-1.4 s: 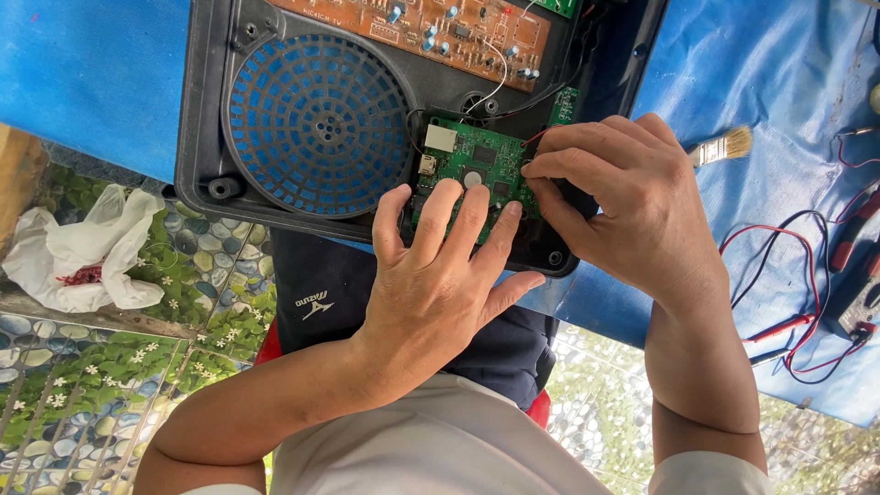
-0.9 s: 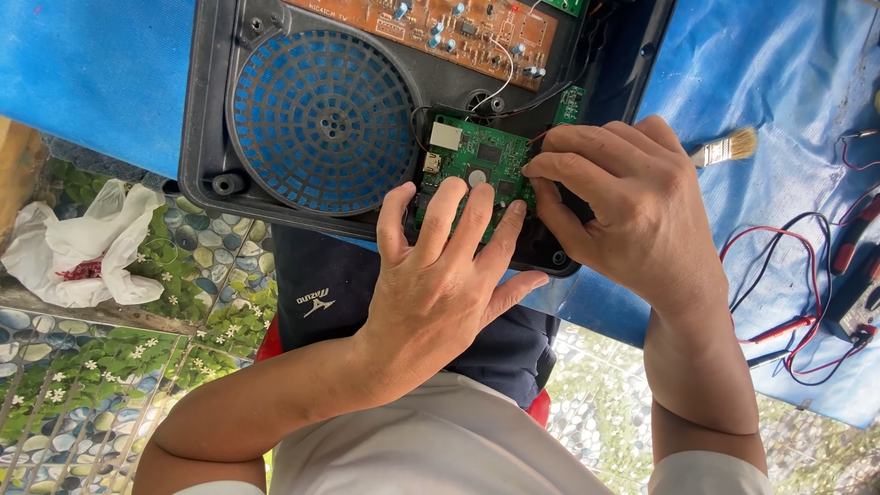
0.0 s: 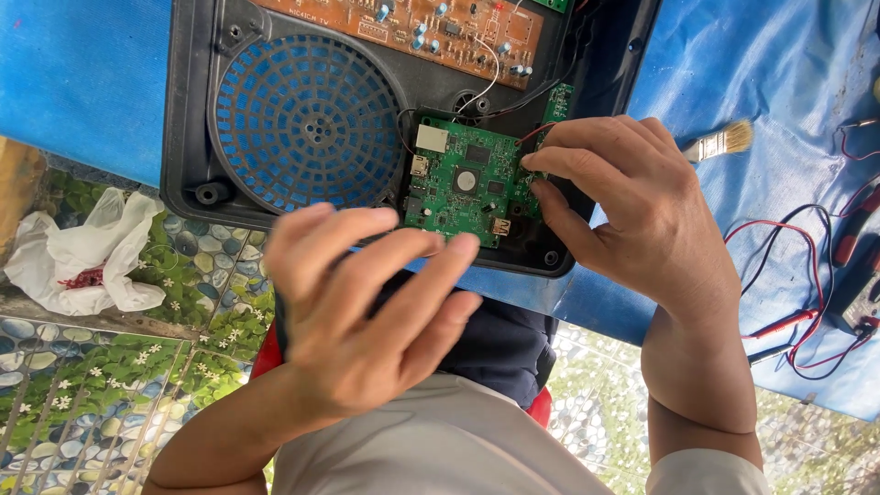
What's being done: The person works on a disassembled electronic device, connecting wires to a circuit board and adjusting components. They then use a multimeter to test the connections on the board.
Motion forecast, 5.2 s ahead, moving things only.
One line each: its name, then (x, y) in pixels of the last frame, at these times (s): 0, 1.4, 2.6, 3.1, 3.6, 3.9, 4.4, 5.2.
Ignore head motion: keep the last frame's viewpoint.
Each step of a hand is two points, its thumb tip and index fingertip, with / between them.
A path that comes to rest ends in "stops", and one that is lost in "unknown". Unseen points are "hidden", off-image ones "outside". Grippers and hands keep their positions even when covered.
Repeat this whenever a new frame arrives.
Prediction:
left hand: (467, 302)/(468, 248) (226, 156)/(252, 126) (225, 154)/(254, 121) (233, 156)/(258, 123) stops
right hand: (537, 177)/(530, 166) (520, 207)/(530, 160) (516, 207)/(532, 167) (519, 206)/(528, 181) (519, 203)/(536, 185) (519, 203)/(536, 187) (522, 199)/(532, 195) (520, 201)/(529, 196)

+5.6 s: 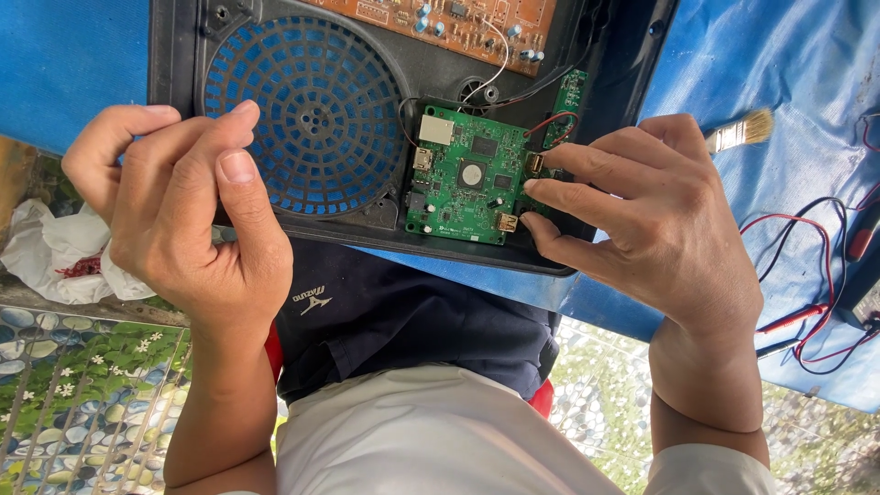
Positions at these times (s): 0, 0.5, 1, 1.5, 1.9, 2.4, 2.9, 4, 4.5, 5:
left hand: (218, 151)/(253, 117) (222, 150)/(254, 112) (224, 155)/(258, 116) (225, 153)/(255, 116) (225, 152)/(257, 119) (223, 152)/(255, 115) (24, 250)/(36, 163) outside outside outside
right hand: (526, 199)/(535, 193) (524, 199)/(532, 193) (528, 201)/(539, 193) (531, 204)/(546, 192) (539, 197)/(559, 185) (563, 170)/(573, 155) (671, 87)/(690, 69) (698, 76)/(709, 38) (747, 46)/(758, 13) unknown

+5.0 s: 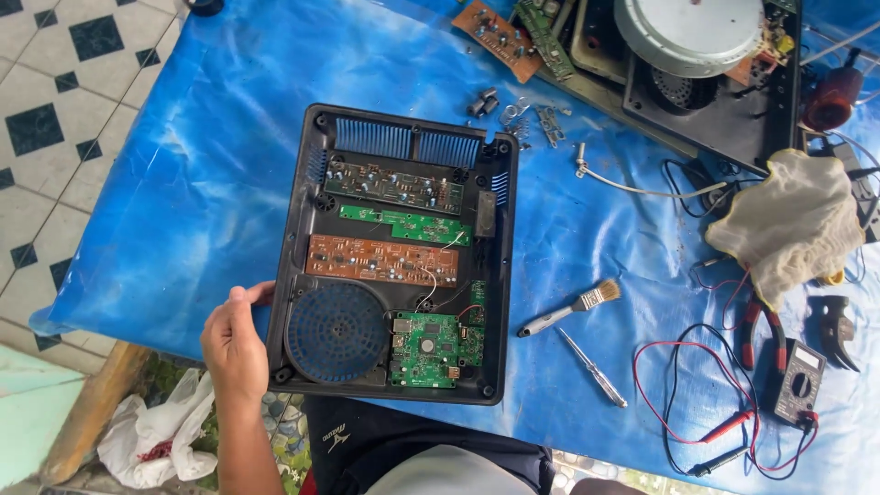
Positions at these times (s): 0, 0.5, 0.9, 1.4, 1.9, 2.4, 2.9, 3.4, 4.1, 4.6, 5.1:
black plastic device casing with circuit boards: (395, 253) (395, 253) (396, 255) (367, 240) (377, 251) stops
black digital multimeter: (799, 384) (799, 384) (799, 384) (799, 384) (799, 384) (799, 384) (799, 384) (797, 390) (582, 271) (540, 255) (540, 255)
left hand: (236, 291)/(278, 289) (236, 295)/(275, 288) (242, 298)/(269, 285) (190, 293)/(238, 275) (308, 420)/(318, 390) (423, 449)/(428, 448) (417, 438)/(420, 441) (421, 444)/(431, 437) (465, 469)/(463, 484) (421, 465)/(429, 481) (460, 477)/(458, 494)
right hand: outside/(569, 494) (514, 480)/outside (486, 382)/(502, 336) (479, 357)/(490, 321) (672, 357)/(684, 342) (672, 356)/(685, 340) (778, 412)/(813, 408) (773, 395)/(840, 396) (570, 305)/(601, 255) (587, 317)/(621, 272) (674, 419)/(708, 399)

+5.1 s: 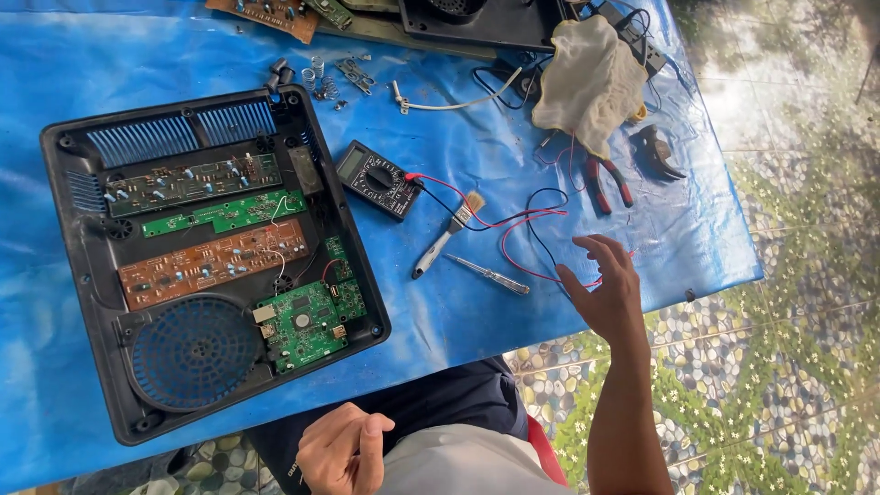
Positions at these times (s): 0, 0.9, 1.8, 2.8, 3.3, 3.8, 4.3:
black digital multimeter: (378, 179) (378, 179) (378, 179) (374, 161) (372, 161) (361, 173) (361, 173)
left hand: (377, 415)/(391, 434) (508, 332)/(487, 283) (422, 407)/(416, 463) (370, 384)/(367, 434) (361, 381)/(366, 431) (346, 377)/(356, 429) (331, 365)/(348, 408)
right hand: (559, 272)/(575, 241) (525, 234)/(500, 222) (520, 158)/(512, 144) (371, 154)/(378, 154) (371, 157)/(373, 153) (356, 281)/(365, 288) (356, 475)/(353, 448)

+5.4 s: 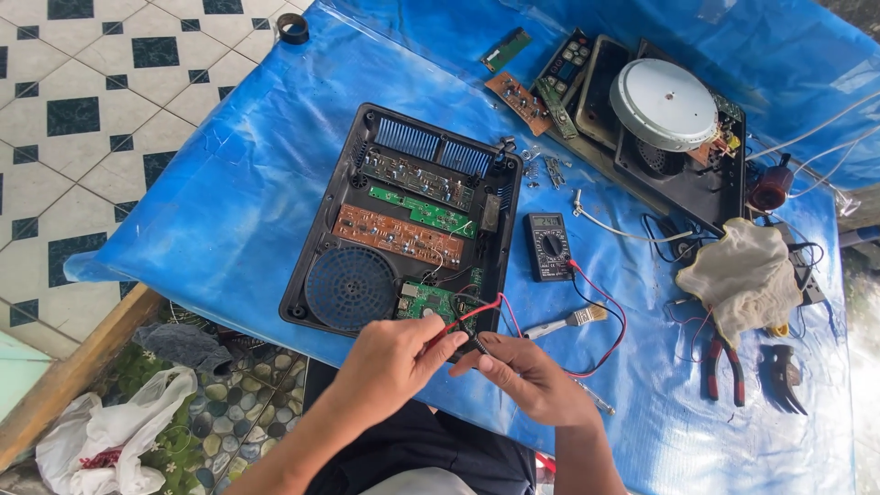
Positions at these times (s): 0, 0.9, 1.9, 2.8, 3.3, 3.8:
red test probe with lead: (445, 331) (405, 216) (231, 115) (297, 169) (354, 144) (355, 136)
black test probe with lead: (474, 341) (610, 223) hidden (565, 234) (576, 179) (425, 100)
left hand: (459, 340)/(425, 353) (419, 153)/(401, 180) (178, 61)/(201, 90) (260, 104)/(275, 147) (327, 92)/(337, 120) (337, 89)/(339, 108)
right hand: (482, 360)/(450, 370) (586, 217)/(566, 230) outside/(871, 80) (531, 278)/(558, 241) (557, 171)/(568, 173) (400, 90)/(406, 120)

